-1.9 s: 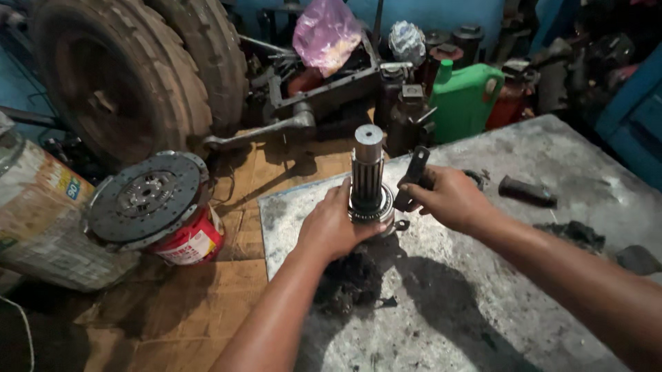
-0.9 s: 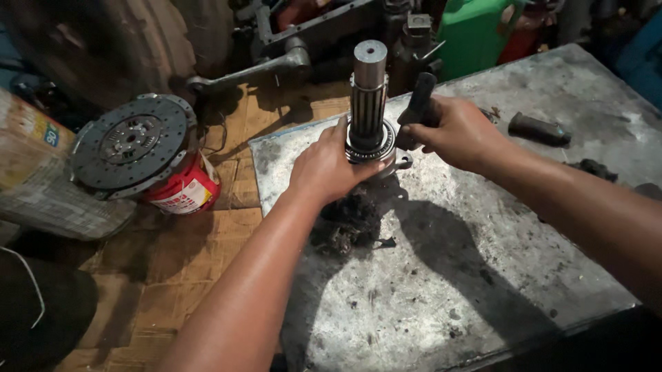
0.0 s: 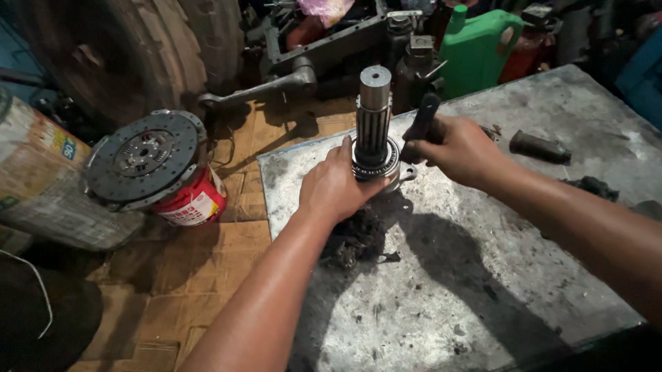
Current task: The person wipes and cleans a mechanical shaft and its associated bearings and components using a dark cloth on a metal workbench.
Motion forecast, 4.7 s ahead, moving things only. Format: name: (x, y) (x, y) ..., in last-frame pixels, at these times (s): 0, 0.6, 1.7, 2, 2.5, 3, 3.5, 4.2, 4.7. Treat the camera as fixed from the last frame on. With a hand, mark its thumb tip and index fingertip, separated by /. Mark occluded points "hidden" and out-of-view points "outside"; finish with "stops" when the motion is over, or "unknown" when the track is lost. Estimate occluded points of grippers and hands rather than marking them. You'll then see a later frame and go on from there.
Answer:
flat black metal scraper blade: (420, 126) (417, 136) (416, 129) (416, 130) (415, 130) (418, 130) (408, 142) (410, 142) (427, 134)
left hand: (387, 184)/(342, 136) (388, 183)/(345, 134) (383, 182)/(348, 140) (384, 184)/(347, 138) (382, 184)/(350, 141) (384, 184)/(351, 149) (384, 183)/(349, 145) (386, 183)/(346, 138) (385, 181)/(344, 137)
right hand: (412, 142)/(413, 139) (409, 150)/(410, 144) (410, 146)/(414, 141) (411, 147)/(413, 144) (408, 149)/(412, 146) (409, 154)/(409, 150) (407, 158)/(409, 153) (403, 156)/(407, 156) (416, 149)/(418, 157)

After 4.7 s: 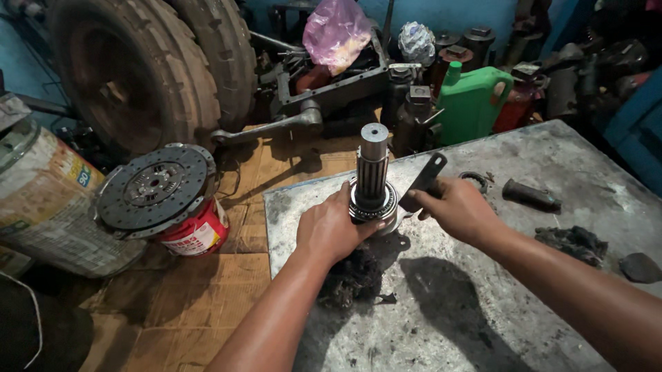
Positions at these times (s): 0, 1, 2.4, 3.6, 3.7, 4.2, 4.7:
flat black metal scraper blade: (423, 182) (421, 189) (405, 190) (411, 190) (414, 183) (414, 182) (415, 177)
right hand: (413, 195)/(415, 202) (411, 202)/(421, 212) (399, 206)/(409, 205) (403, 203)/(416, 201) stops

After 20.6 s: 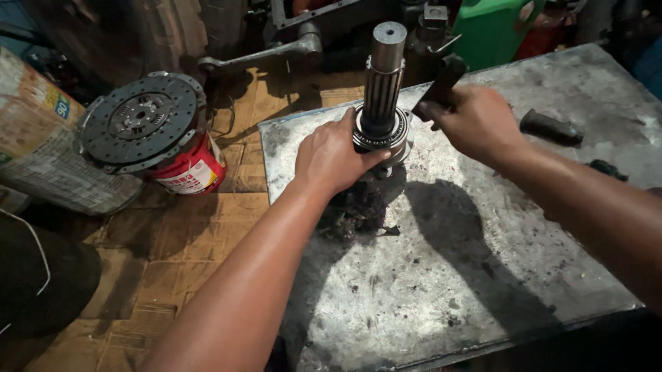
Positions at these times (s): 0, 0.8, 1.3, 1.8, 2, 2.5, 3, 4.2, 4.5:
flat black metal scraper blade: (439, 88) (433, 97) (427, 97) (428, 105) (426, 100) (426, 92) stops

